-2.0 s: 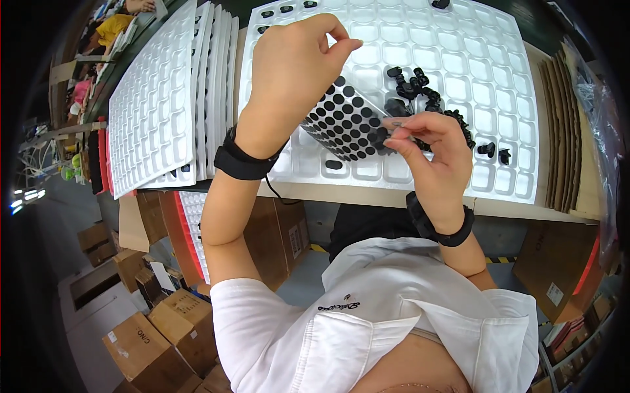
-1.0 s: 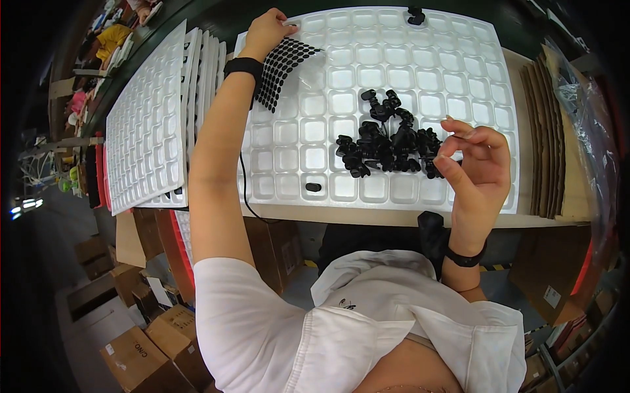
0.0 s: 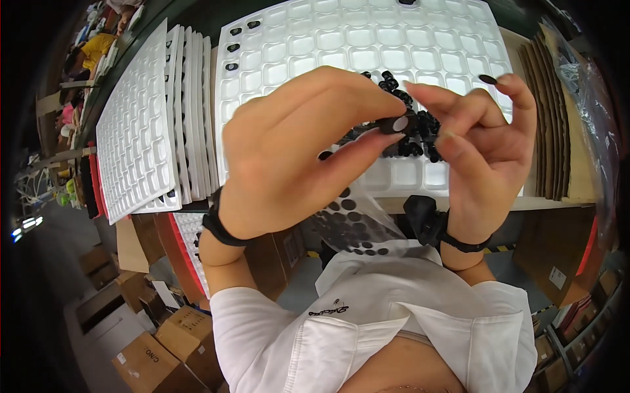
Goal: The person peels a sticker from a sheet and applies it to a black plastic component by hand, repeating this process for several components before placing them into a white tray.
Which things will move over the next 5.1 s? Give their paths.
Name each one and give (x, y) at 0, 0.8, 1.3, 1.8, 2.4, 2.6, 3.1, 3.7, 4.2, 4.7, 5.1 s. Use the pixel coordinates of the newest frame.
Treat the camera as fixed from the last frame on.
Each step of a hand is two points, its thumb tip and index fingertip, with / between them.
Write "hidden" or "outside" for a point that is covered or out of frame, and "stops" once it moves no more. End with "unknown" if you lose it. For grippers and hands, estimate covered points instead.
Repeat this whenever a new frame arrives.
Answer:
clear sheet of black round stickers: (349, 216) (351, 220) (349, 224) (323, 179) (246, 67) (240, 75) (324, 215) (316, 238) (312, 238) (297, 222) (282, 196)
black plastic component: (396, 125) (381, 144) (371, 155) hidden hidden hidden hidden hidden hidden hidden hidden
black plastic component: (253, 24) (253, 24) (253, 24) (253, 24) (248, 22) (233, 24) (363, 139) (351, 175) (343, 172) hidden hidden
black round sticker: (436, 137) (408, 134) (392, 141) hidden hidden hidden hidden hidden hidden hidden hidden
black round sticker: (487, 80) (457, 90) (452, 92) (447, 93) (437, 120) (433, 130) (422, 158) (364, 171) (351, 164) hidden hidden
left hand: (368, 128)/(384, 102) (364, 145)/(369, 123) (360, 147)/(362, 129) (326, 81)/(327, 55) (250, 27)/(243, 22) (242, 26)/(234, 22) (347, 137)/(342, 115) (327, 176)/(328, 161) (324, 175)/(327, 165) (314, 141)/(305, 126) (244, 102)/(245, 106)
right hand: (445, 135)/(488, 63) (417, 141)/(456, 74) (403, 140)/(452, 79) (461, 102)/(451, 85) (446, 94)/(445, 87) (443, 104)/(445, 102) (437, 147)/(435, 143) (369, 174)/(374, 172) (363, 167)/(371, 143) (378, 164)/(380, 130) (334, 210)/(332, 184)

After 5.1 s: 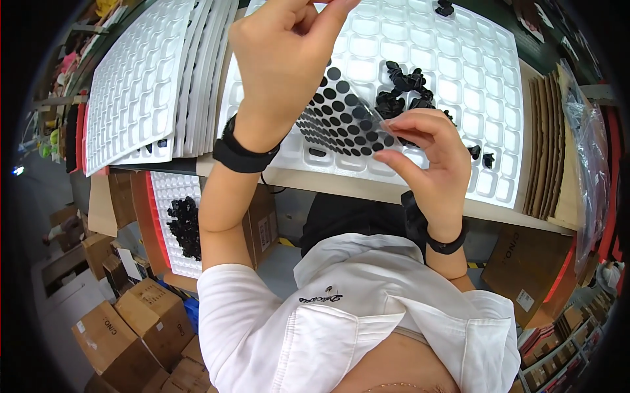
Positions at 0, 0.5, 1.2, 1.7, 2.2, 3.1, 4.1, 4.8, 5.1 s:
clear sheet of black round stickers: (342, 118) (305, 102) (268, 26) (378, 115) (362, 128) (354, 111) (379, 143) (357, 134) (331, 91)
black plastic component: hidden hidden outside (424, 56) (414, 71) hidden hidden hidden hidden
black round sticker: hidden hidden hidden (464, 69) (428, 68) hidden hidden hidden hidden
black round sticker: hidden hidden hidden hidden hidden hidden (392, 86) (392, 68) (419, 70)
left hand: (345, 5)/(341, 11) (293, 9)/(288, 7) outside (409, 48)/(425, 29) (389, 70)/(403, 48) (412, 39)/(411, 21) (371, 71)/(366, 73) (355, 62)/(353, 69) (309, 17)/(314, 23)
right hand: (384, 154)/(397, 120) (380, 130)/(387, 122) (447, 104)/(456, 92) (476, 64)/(468, 62) (436, 71)/(438, 65) (434, 78)/(450, 53) (404, 91)/(405, 75) (384, 92)/(402, 61) (375, 95)/(400, 73)

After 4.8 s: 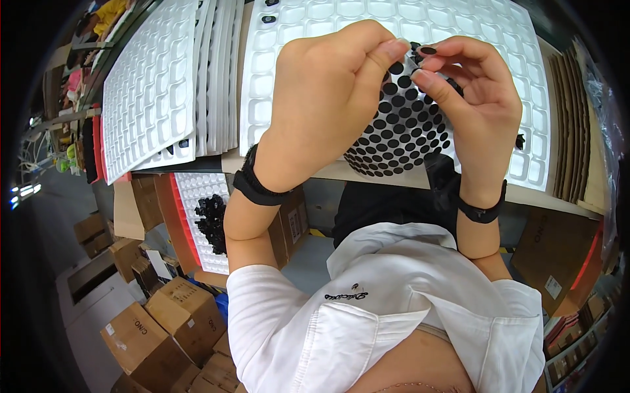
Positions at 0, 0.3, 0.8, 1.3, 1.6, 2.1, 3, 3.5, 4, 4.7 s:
clear sheet of black round stickers: (399, 123) (366, 78) (283, 64) (353, 49) (450, 102) (453, 123) (373, 87) (274, 23) (282, 32) (449, 195)
black plastic component: (269, 19) (270, 17) (272, 15) outside (457, 36) (476, 65) hidden hidden hidden hidden
black plastic component: (272, 2) (272, 2) (272, 2) (272, 2) (272, 2) (272, 2) (272, 2) outside outside (426, 87)
black round sticker: (427, 50) (456, 52) (498, 60) (529, 55) (546, 53) (541, 49) (532, 42) hidden hidden (558, 111)
left hand: (390, 46)/(387, 53) (328, 1)/(334, 7) (277, 15)/(269, 10) outside (450, 26)/(474, 11) (451, 49)/(478, 38) outside outside outside (482, 86)/(506, 60)
right hand: (422, 77)/(437, 43) (415, 80)/(440, 56) (483, 74)/(505, 56) (517, 67)/(530, 53) (522, 65)/(543, 53) (515, 77)/(537, 64) (533, 56)/(531, 38) (504, 41)/(511, 36) (511, 69)/(522, 67) (565, 117)/(565, 112)

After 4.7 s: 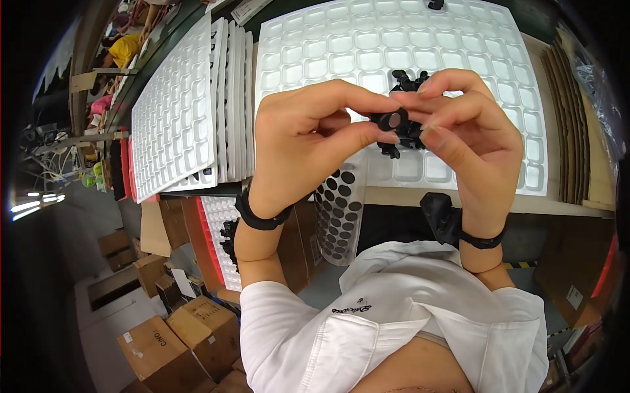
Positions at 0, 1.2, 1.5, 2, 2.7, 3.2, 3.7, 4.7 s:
clear sheet of black round stickers: (340, 204) (325, 204) (314, 202) (316, 193) (339, 177) (402, 154) (438, 8) (325, 89)
black plastic component: (391, 120) (372, 128) (359, 124) (355, 119) hidden hidden hidden hidden
black plastic component: (435, 4) (435, 4) (435, 4) (435, 4) (435, 4) (435, 4) outside (335, 24)
black round sticker: (421, 128) (367, 128) (359, 125) hidden hidden hidden hidden hidden
left hand: (368, 128)/(381, 103) (347, 136)/(355, 115) (343, 134)/(347, 113) (342, 122)/(348, 106) (325, 81)/(325, 80) (432, 41)/(422, 38) outside (349, 4)/outside
right hand: (429, 131)/(433, 125) (372, 123)/(382, 98) (381, 116)/(364, 101) (359, 120)/(352, 97) (355, 172)/(359, 144) (425, 144)/(436, 131) (577, 103)/(581, 100) (512, 129)/(513, 123)

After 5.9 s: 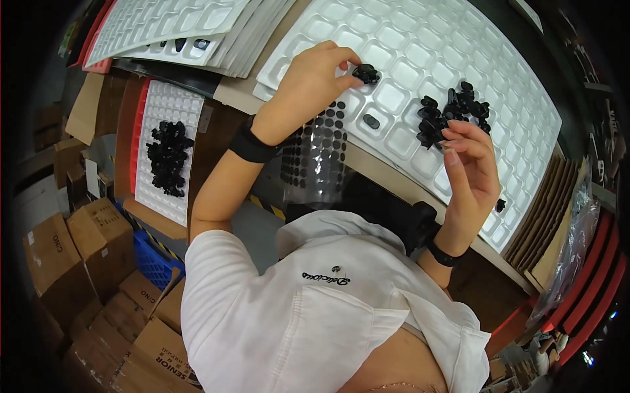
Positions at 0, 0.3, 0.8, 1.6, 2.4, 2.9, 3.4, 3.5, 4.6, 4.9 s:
clear sheet of black round stickers: (315, 149) (320, 141) (324, 147) (318, 155) (335, 166) (347, 173) (388, 168) (388, 167) (400, 163) (401, 168)
black plastic component: (367, 74) (361, 68) (367, 89) (363, 88) (387, 86) (402, 105) (431, 118) (431, 118) (436, 118) (441, 121)
black round sticker: hidden hidden hidden (387, 83) (413, 85) (434, 115) (439, 119) (438, 119) (443, 121) (444, 122)
left hand: (356, 79)/(355, 64) (351, 69)/(353, 58) (347, 85)/(361, 78) (347, 90)/(349, 80) (384, 93)/(389, 85) (398, 107)/(407, 99) (403, 114)/(418, 104) (404, 115)/(419, 106) (416, 115)/(428, 107) (419, 119)/(432, 107)
right hand: (446, 153)/(451, 145) (420, 140)/(426, 130) (390, 140)/(391, 131) (379, 112)/(389, 87) (408, 112)/(419, 87) (443, 120)/(443, 109) (440, 119)/(443, 117) (440, 119)/(441, 117) (451, 119)/(452, 106) (459, 127)/(463, 113)

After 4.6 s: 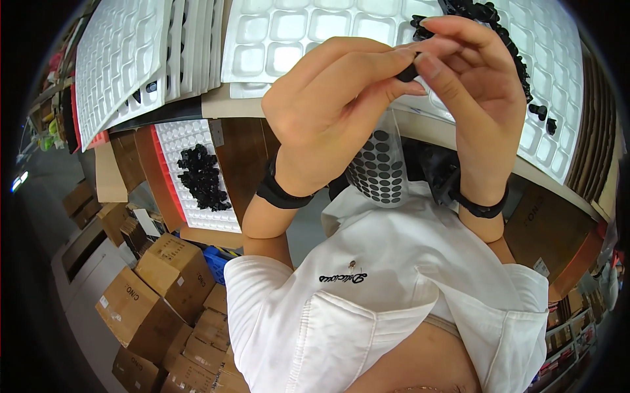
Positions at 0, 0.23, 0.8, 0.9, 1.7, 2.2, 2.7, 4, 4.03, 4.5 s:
clear sheet of black round stickers: (379, 159) (378, 172) (364, 184) (362, 183) (359, 176) (353, 163) (359, 155) (363, 159) (363, 158) (363, 165)
black plastic component: (408, 70) (417, 71) (416, 91) (415, 91) (409, 89) (396, 77) (396, 72) (363, 11) (363, 11) hidden
black round sticker: (422, 70) (425, 69) hidden hidden hidden (402, 74) hidden hidden hidden hidden
left hand: (381, 75)/(388, 56) (384, 80)/(391, 56) (385, 90)/(401, 64) (384, 92)/(398, 65) (368, 91)/(379, 75) (367, 80)/(370, 66) (368, 75)/(375, 54) (342, 101)/(343, 97) (341, 105)/(341, 103) (322, 106)/(318, 113)
right hand: (435, 59)/(428, 38) (454, 69)/(451, 42) (440, 96)/(446, 78) (439, 101)/(445, 84) (435, 93)/(438, 80) (421, 75)/(429, 50) (430, 69)/(442, 34) (388, 127)/(378, 100) (387, 126)/(379, 102) (380, 134)/(379, 111)

